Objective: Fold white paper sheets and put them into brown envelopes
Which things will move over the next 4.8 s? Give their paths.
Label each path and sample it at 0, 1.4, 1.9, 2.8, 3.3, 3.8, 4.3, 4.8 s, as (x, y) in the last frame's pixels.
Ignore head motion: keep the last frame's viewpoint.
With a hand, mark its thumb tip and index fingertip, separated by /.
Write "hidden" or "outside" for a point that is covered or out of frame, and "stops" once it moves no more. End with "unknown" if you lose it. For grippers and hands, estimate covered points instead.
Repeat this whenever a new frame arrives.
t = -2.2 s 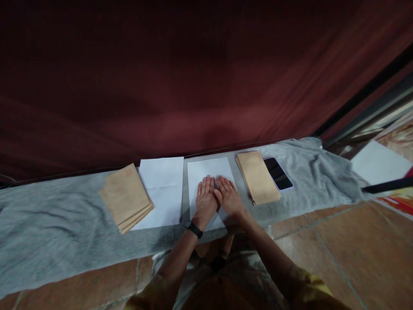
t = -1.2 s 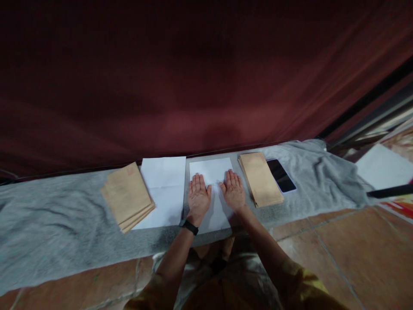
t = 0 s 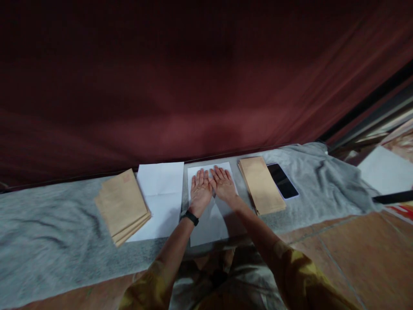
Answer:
white paper sheet: (214, 201) (214, 201) (215, 200) (209, 189) (209, 192) (215, 200) stops
left hand: (209, 183)/(207, 173) (208, 240)/(212, 223) (200, 238)/(208, 233) (203, 201)/(194, 184) (211, 214)/(208, 199) (217, 230)/(217, 215) (211, 215)/(214, 199) (210, 208)/(210, 193)
right hand: (211, 180)/(212, 171) (228, 222)/(230, 205) (241, 224)/(235, 212) (233, 199)/(236, 187) (234, 202)/(232, 194) (241, 206)/(238, 198) (215, 212)/(214, 199) (215, 201)/(215, 188)

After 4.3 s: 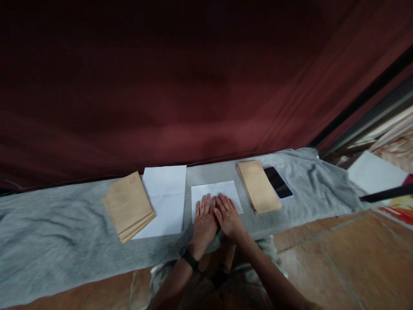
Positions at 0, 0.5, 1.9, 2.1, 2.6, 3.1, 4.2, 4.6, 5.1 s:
left hand: (212, 214)/(215, 199) (211, 207)/(211, 193) (215, 199)/(212, 187) (210, 197)/(206, 186) (206, 199)/(204, 186) (207, 198)/(202, 186) (212, 222)/(213, 206) (212, 227)/(209, 210) (205, 224)/(201, 209)
right hand: (216, 211)/(215, 199) (216, 201)/(216, 189) (222, 196)/(226, 184) (222, 196)/(226, 184) (211, 197)/(211, 187) (219, 195)/(222, 184) (217, 223)/(217, 207) (222, 224)/(225, 206) (230, 223)/(235, 206)

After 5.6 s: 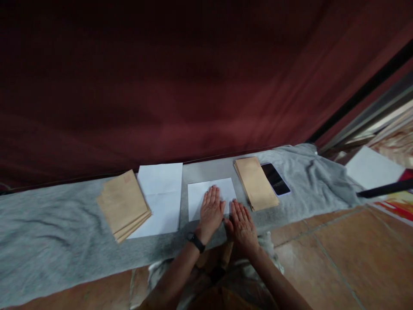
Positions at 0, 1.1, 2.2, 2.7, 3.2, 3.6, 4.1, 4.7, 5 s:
white paper sheet: (212, 199) (213, 198) (220, 186) (212, 202) stops
left hand: (222, 203)/(218, 190) (197, 204)/(193, 193) (193, 196)/(198, 191) (196, 209)/(188, 190) (211, 215)/(212, 199) (216, 219)/(213, 202) (218, 219)/(214, 204) (214, 211)/(213, 197) (212, 202)/(210, 189)
right hand: (228, 221)/(231, 204) (214, 200)/(216, 188) (225, 198)/(218, 193) (236, 210)/(237, 199) (214, 213)/(211, 199) (223, 212)/(223, 197) (211, 203)/(208, 192) (216, 200)/(216, 187) (217, 199)/(216, 188)

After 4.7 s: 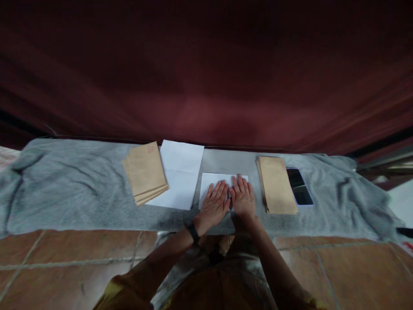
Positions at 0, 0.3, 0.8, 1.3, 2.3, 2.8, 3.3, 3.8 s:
left hand: (227, 201)/(229, 187) (227, 191)/(227, 178) (221, 192)/(221, 177) (222, 200)/(224, 187) (220, 211)/(223, 197) (217, 208)/(215, 192) (229, 201)/(230, 186) (224, 195)/(226, 182)
right hand: (232, 190)/(233, 178) (232, 190)/(233, 179) (229, 189)/(230, 178) (233, 197)/(236, 184) (236, 217)/(239, 201) (238, 218)/(245, 203) (239, 213)/(242, 199) (228, 193)/(230, 181)

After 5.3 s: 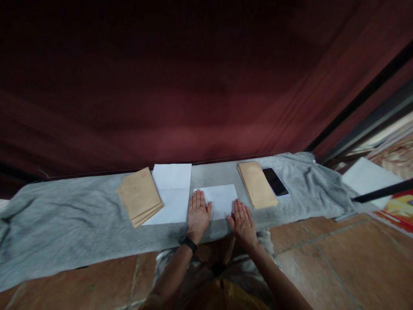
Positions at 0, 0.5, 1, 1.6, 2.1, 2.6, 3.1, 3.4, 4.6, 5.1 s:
white paper sheet: (216, 202) (216, 202) (217, 202) (223, 199) (225, 191) (229, 195) (220, 206) (217, 203) stops
left hand: (209, 204)/(202, 192) (207, 223)/(200, 208) (211, 227)/(209, 212) (213, 225)/(211, 209) (210, 210)/(210, 206) (206, 204)/(201, 202) (204, 224)/(210, 206) (206, 218)/(211, 212) (207, 211)/(206, 211) (222, 210)/(221, 197)
right hand: (229, 217)/(234, 202) (232, 219)/(238, 204) (238, 205)/(238, 204) (242, 200)/(239, 203) (245, 199)/(243, 198) (244, 215)/(243, 211) (225, 227)/(226, 230) unknown

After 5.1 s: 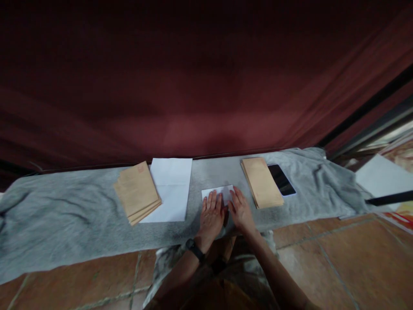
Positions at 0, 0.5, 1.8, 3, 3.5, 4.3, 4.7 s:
left hand: (223, 209)/(223, 195) (215, 207)/(211, 193) (219, 206)/(218, 191) (210, 218)/(216, 206) (207, 207)/(209, 208) (207, 197)/(210, 189) (220, 209)/(221, 194)
right hand: (230, 203)/(228, 192) (226, 205)/(228, 191) (219, 202)/(219, 190) (231, 206)/(234, 192) (239, 207)/(236, 200) (233, 203)/(235, 196) (220, 204)/(220, 193)

